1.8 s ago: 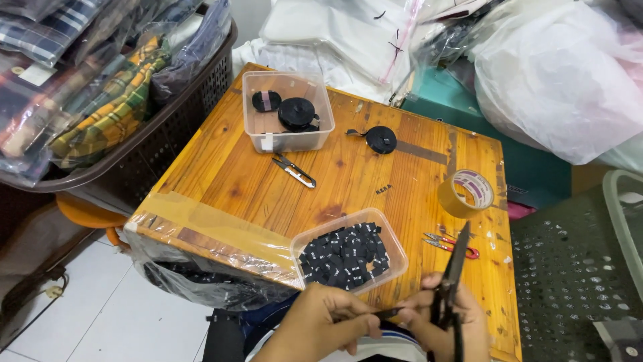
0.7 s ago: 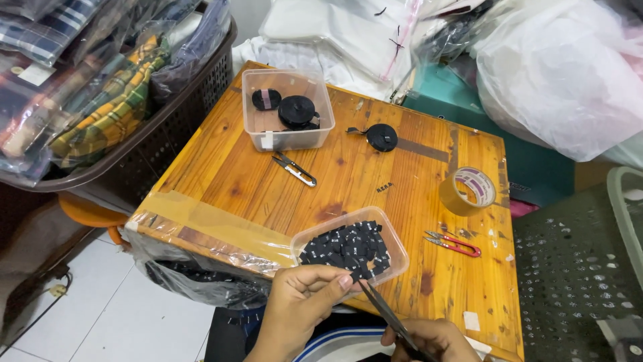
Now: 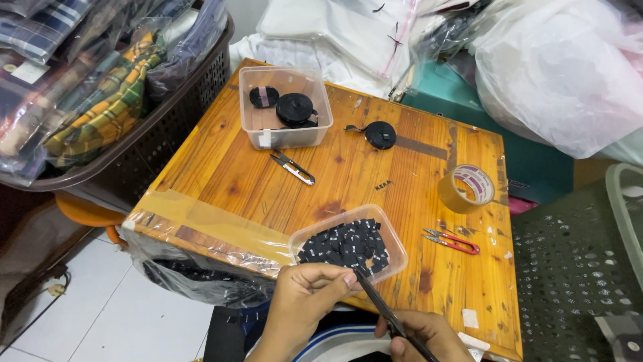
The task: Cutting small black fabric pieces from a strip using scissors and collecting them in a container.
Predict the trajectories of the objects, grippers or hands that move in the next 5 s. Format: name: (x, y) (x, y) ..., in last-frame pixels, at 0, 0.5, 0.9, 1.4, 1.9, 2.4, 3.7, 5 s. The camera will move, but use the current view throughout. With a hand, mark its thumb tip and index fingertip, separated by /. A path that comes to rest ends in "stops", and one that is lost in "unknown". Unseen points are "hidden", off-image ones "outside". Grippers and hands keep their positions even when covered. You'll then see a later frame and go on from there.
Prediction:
large black scissors: (396, 327) (399, 318) (426, 274) (450, 261) (411, 332) (407, 330) (396, 323) (436, 282)
black fabric strip: (358, 275) (353, 271) (372, 293) (381, 290) (358, 275) (357, 273) (354, 272) (384, 312)
left hand: (353, 279)/(358, 275) (350, 272)/(359, 272) (371, 294)/(376, 306) (369, 297)/(375, 302) (348, 279)/(356, 280) (349, 275)/(359, 279) (351, 274)/(359, 283) (383, 308)/(389, 317)
right hand: (387, 334)/(380, 341) (392, 330)/(380, 327) (379, 305)/(402, 275) (405, 285)/(427, 262) (398, 359)/(392, 344) (409, 350)/(386, 343) (389, 329)/(382, 339) (388, 311)/(409, 284)

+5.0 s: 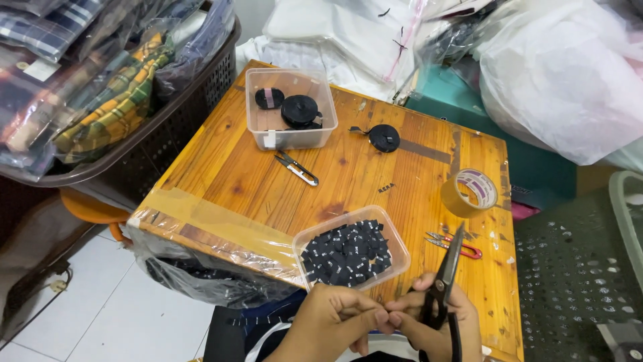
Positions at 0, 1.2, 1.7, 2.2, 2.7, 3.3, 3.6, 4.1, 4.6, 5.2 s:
large black scissors: (440, 287) (411, 327) (401, 318) (400, 317) (401, 315) (442, 279) (426, 310) (387, 318) (391, 334) (391, 331)
black fabric strip: (388, 316) (360, 270) (364, 271) (364, 271) (362, 270) (386, 309) (362, 285) (349, 269) (341, 265) (348, 272)
left hand: (388, 312)/(394, 321) (353, 274)/(357, 274) (360, 275)/(365, 274) (359, 274)/(366, 274) (359, 274)/(364, 273) (393, 319)/(398, 315) (359, 293)/(361, 297) (344, 273)/(356, 275) (334, 270)/(344, 272) (346, 274)/(357, 282)
right hand: (391, 315)/(413, 288) (406, 340)/(389, 338) (395, 327)/(384, 333) (392, 327)/(386, 335) (390, 330)/(389, 335) (400, 302)/(415, 276) (402, 325)/(413, 287) (403, 349)/(392, 312) (400, 357)/(389, 327) (417, 360)/(392, 329)

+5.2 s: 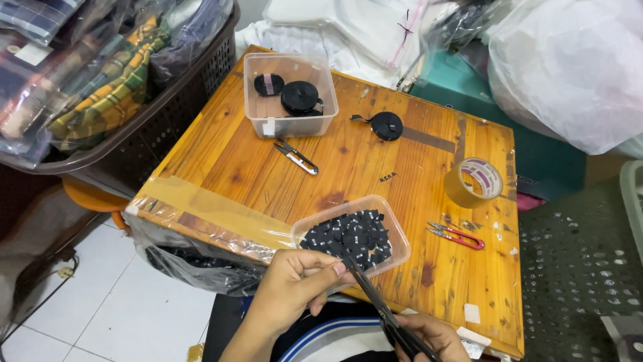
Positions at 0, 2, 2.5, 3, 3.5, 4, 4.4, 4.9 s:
large black scissors: (390, 322) (433, 266) (421, 239) (424, 232) (404, 315) (392, 310) (387, 316) (390, 320)
black fabric strip: (346, 262) (340, 260) (372, 288) (381, 284) (341, 250) (350, 261) (344, 259) (344, 257)
left hand: (344, 265)/(355, 273) (342, 267)/(346, 267) (368, 292)/(375, 297) (366, 288)/(372, 291) (331, 255)/(336, 255) (343, 264)/(344, 272) (341, 259)/(342, 273) (340, 258)/(344, 267)
right hand: (415, 351)/(391, 320) (443, 325)/(440, 288) (388, 292)/(422, 237) (393, 278)/(400, 271) (407, 337)/(398, 310) (420, 349)/(384, 310) (410, 352)/(386, 310) (403, 349)/(386, 314)

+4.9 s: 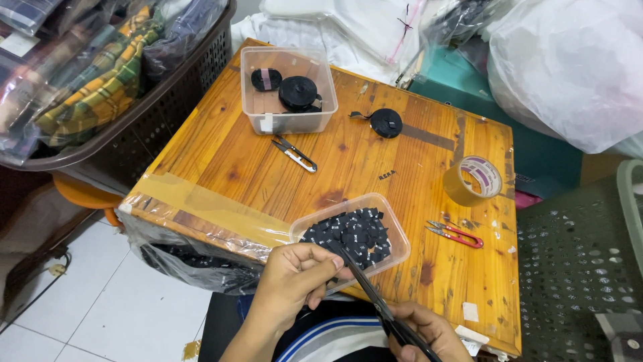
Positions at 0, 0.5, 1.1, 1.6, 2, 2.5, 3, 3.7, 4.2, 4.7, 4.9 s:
large black scissors: (388, 320) (386, 319) (418, 270) (422, 253) (437, 245) (422, 312) hidden hidden hidden (398, 318) (417, 289)
black fabric strip: (343, 257) (342, 256) (359, 278) (379, 297) (387, 293) (354, 262) (363, 268) (358, 268) (358, 267) (357, 263) (359, 269)
left hand: (339, 258)/(342, 267) (340, 258)/(343, 266) (357, 281)/(360, 286) (375, 297)/(381, 306) (373, 302)/(376, 306) (345, 269)/(350, 272) (356, 270)/(360, 280) (354, 269)/(358, 281) (353, 269)/(358, 280) (351, 263)/(355, 272) (357, 272)/(361, 280)
right hand: (401, 349)/(384, 313) (394, 350)/(386, 314) (443, 353)/(416, 259) (384, 300)/(416, 246) (400, 288)/(423, 238) (428, 327)/(417, 313) unknown

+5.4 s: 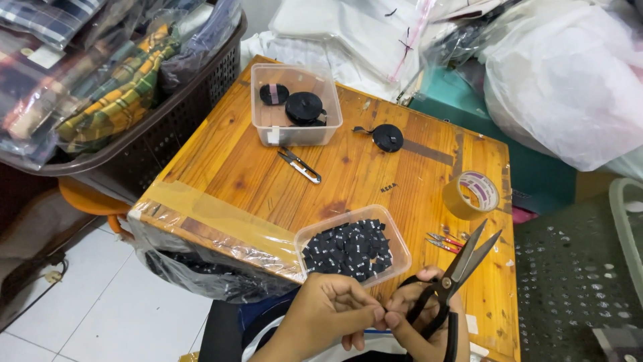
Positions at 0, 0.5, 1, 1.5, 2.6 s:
large black scissors: (447, 285) (466, 271) (441, 302) (390, 322) (386, 318)
black fabric strip: (385, 313) (390, 301) (363, 278) (346, 260) (350, 266)
left hand: (384, 311)/(378, 317) (379, 307)/(379, 302) (356, 285)/(358, 285) (337, 262)/(342, 270) (345, 265)/(353, 276)
right hand: (387, 314)/(416, 277) (413, 299)/(436, 263) (461, 319)/(411, 285) (400, 356)/(368, 311) (395, 338)/(365, 307)

